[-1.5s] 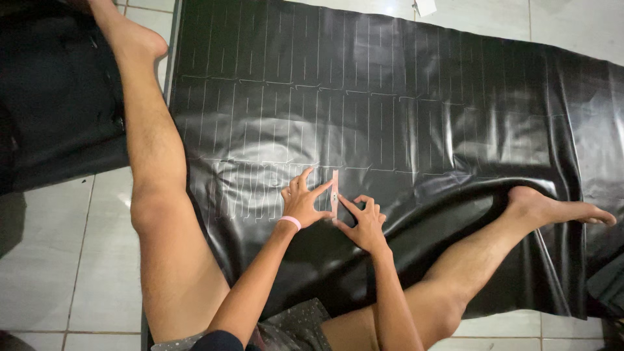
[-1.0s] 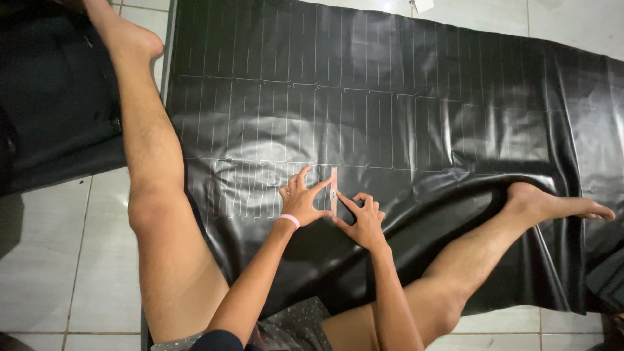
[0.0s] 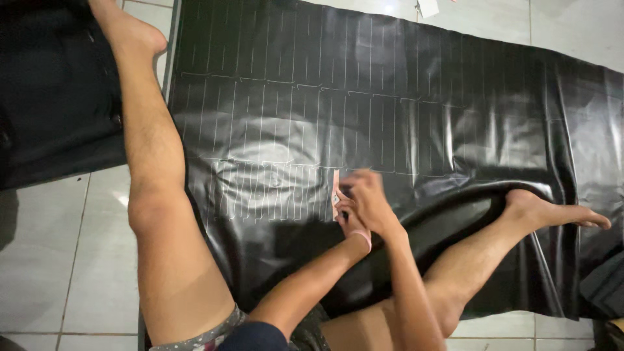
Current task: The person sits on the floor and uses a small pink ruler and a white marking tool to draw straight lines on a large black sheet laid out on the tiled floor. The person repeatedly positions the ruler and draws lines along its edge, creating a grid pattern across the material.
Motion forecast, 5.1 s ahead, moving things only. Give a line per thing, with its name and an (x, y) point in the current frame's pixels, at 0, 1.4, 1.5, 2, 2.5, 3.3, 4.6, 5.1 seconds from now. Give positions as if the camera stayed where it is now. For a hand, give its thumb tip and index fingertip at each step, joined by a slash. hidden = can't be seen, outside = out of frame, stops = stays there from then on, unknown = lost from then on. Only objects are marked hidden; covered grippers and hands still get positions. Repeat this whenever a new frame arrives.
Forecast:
small pink ruler: (335, 196) (337, 194) (339, 192) (337, 194) (328, 198) (362, 203) (344, 196) (334, 204)
thin marking pen: hidden (345, 222) (349, 226) (348, 200) (364, 197) hidden hidden hidden
left hand: (335, 210)/(337, 197) (335, 214)/(338, 185) (337, 214)/(338, 188) (336, 218)/(337, 177) (325, 199)/(324, 188) (293, 264)/(295, 255) (212, 34)/(187, 45) (191, 33)/(214, 37)
right hand: (352, 198)/(351, 189) (358, 228)/(348, 220) (361, 233)/(352, 226) (359, 200)/(352, 198) (374, 196)/(366, 192) (356, 226)/(367, 202) (342, 227)/(348, 210) (331, 228)/(340, 200)

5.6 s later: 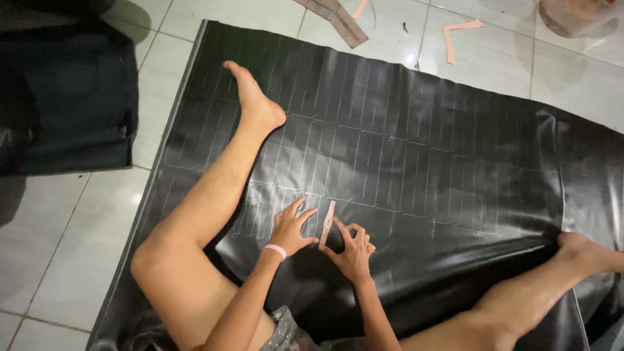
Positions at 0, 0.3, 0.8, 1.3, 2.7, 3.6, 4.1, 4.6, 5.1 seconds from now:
small pink ruler: (327, 225) (325, 222) (325, 220) (326, 220) (327, 225) (328, 223) (318, 222) (318, 216) (343, 239)
thin marking pen: hidden hidden hidden hidden (328, 258) (345, 222) (389, 252) (376, 247) hidden
left hand: (316, 242)/(317, 210) (317, 245)/(323, 213) (320, 245)/(324, 214) (325, 238)/(334, 218) (321, 247)/(323, 205) (321, 243)/(331, 218) (315, 224)/(313, 216) (326, 217)/(314, 213) (331, 232)/(326, 221)
right hand: (321, 248)/(333, 221) (320, 247)/(331, 222) (320, 246)/(331, 220) (347, 209)/(345, 204) (338, 265)/(330, 257) (358, 223)/(352, 220) (400, 256)/(393, 250) (388, 253)/(381, 246) (343, 264)/(352, 240)

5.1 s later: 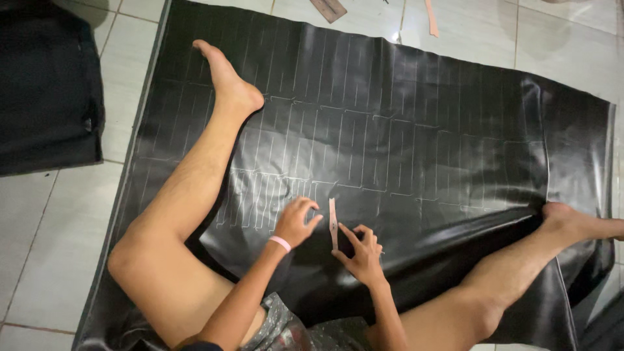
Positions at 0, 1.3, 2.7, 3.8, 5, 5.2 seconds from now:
small pink ruler: (333, 225) (322, 213) (322, 210) (322, 214) (344, 229) (340, 233)
thin marking pen: hidden hidden (328, 183) (335, 231) hidden hidden
left hand: (321, 220)/(315, 209) (317, 240)/(320, 204) (317, 228)/(328, 209) (319, 235)/(324, 201) (345, 228)/(337, 231) (331, 224)/(326, 219)
right hand: (336, 251)/(343, 225) (322, 241)/(328, 217) (336, 188)/(330, 183) (344, 234)/(338, 230) (362, 241)/(365, 233) (332, 257)/(353, 230)

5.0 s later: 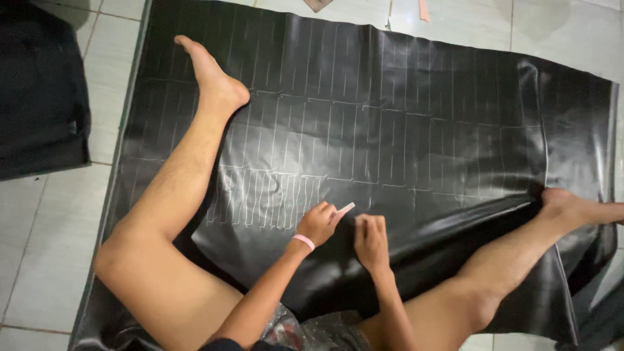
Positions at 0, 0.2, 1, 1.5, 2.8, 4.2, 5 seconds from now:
small pink ruler: (340, 214) (336, 218) (326, 202) (326, 202) (329, 199) (327, 196) (320, 196)
thin marking pen: hidden hidden (372, 226) (371, 226) hidden (337, 204) (378, 220)
left hand: (341, 212)/(333, 216) (327, 208)/(322, 204) (321, 228)/(325, 194) (322, 230)/(324, 194) (323, 219)/(334, 197) (324, 219)/(327, 188) (316, 201)/(314, 193)
right hand: (358, 225)/(361, 217) (328, 242)/(349, 215) (323, 231)/(332, 204) (325, 233)/(332, 204) (336, 197)/(332, 191) (350, 212)/(344, 206) (391, 218)/(381, 215)

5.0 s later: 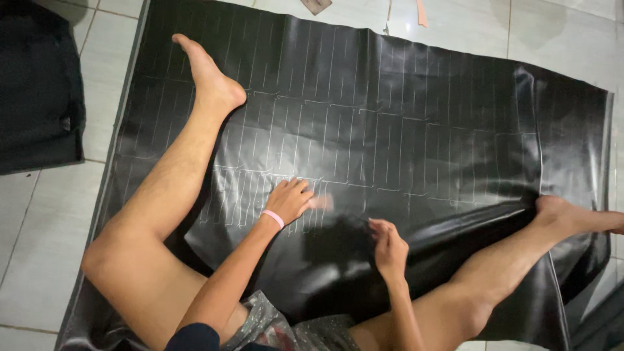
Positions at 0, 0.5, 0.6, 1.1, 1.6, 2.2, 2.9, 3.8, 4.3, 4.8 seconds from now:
small pink ruler: (314, 202) (334, 205) (335, 209) (331, 211) (331, 210) (331, 195) (331, 205) (332, 203) (331, 203) (338, 207)
thin marking pen: (371, 225) (384, 237) (381, 235) (380, 228) (380, 227) hidden hidden (334, 234) (338, 209) hidden
left hand: (310, 206)/(308, 198) (340, 212)/(331, 214) (330, 208)/(322, 198) (327, 234)/(329, 200) (326, 236)/(328, 199) (334, 221)/(333, 198) (326, 225)/(334, 215) (329, 228)/(333, 192) (328, 228)/(329, 196) (334, 234)/(339, 195)
right hand: (384, 224)/(374, 220) (340, 232)/(353, 208) (332, 234)/(346, 204) (333, 235)/(337, 205) (333, 233)/(336, 204) (365, 195)/(371, 187) (336, 199)/(332, 196) (342, 243)/(337, 237) (350, 212)/(345, 207) (366, 207)/(365, 205)

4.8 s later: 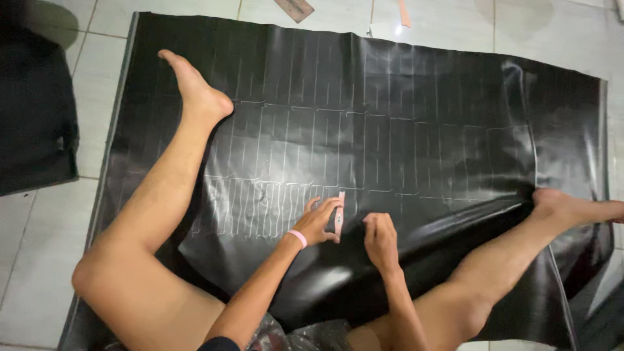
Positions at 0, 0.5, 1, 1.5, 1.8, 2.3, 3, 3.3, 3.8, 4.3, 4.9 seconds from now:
small pink ruler: (339, 216) (341, 214) (339, 213) (340, 212) (340, 211) (341, 212) (344, 211) (345, 212) (345, 211) (352, 212) (353, 209)
thin marking pen: hidden hidden hidden (379, 197) (366, 194) (344, 189) (351, 243) (359, 232) (360, 212) hidden hidden
left hand: (336, 244)/(341, 204) (333, 236)/(337, 203) (334, 236)/(337, 203) (342, 230)/(347, 213) (337, 236)/(342, 216) (359, 219)/(352, 203) (342, 234)/(342, 191) (342, 235)/(339, 191) (344, 237)/(342, 194) (349, 237)/(349, 195) (348, 231)/(351, 196)
right hand: (367, 217)/(367, 215) (339, 243)/(346, 212) (337, 241)/(343, 211) (375, 203)/(371, 196) (344, 235)/(339, 231) (353, 188)/(348, 185) (362, 253)/(353, 243) (371, 236)/(362, 231) (371, 214)/(365, 211) (352, 240)/(360, 209) (355, 237)/(362, 207)

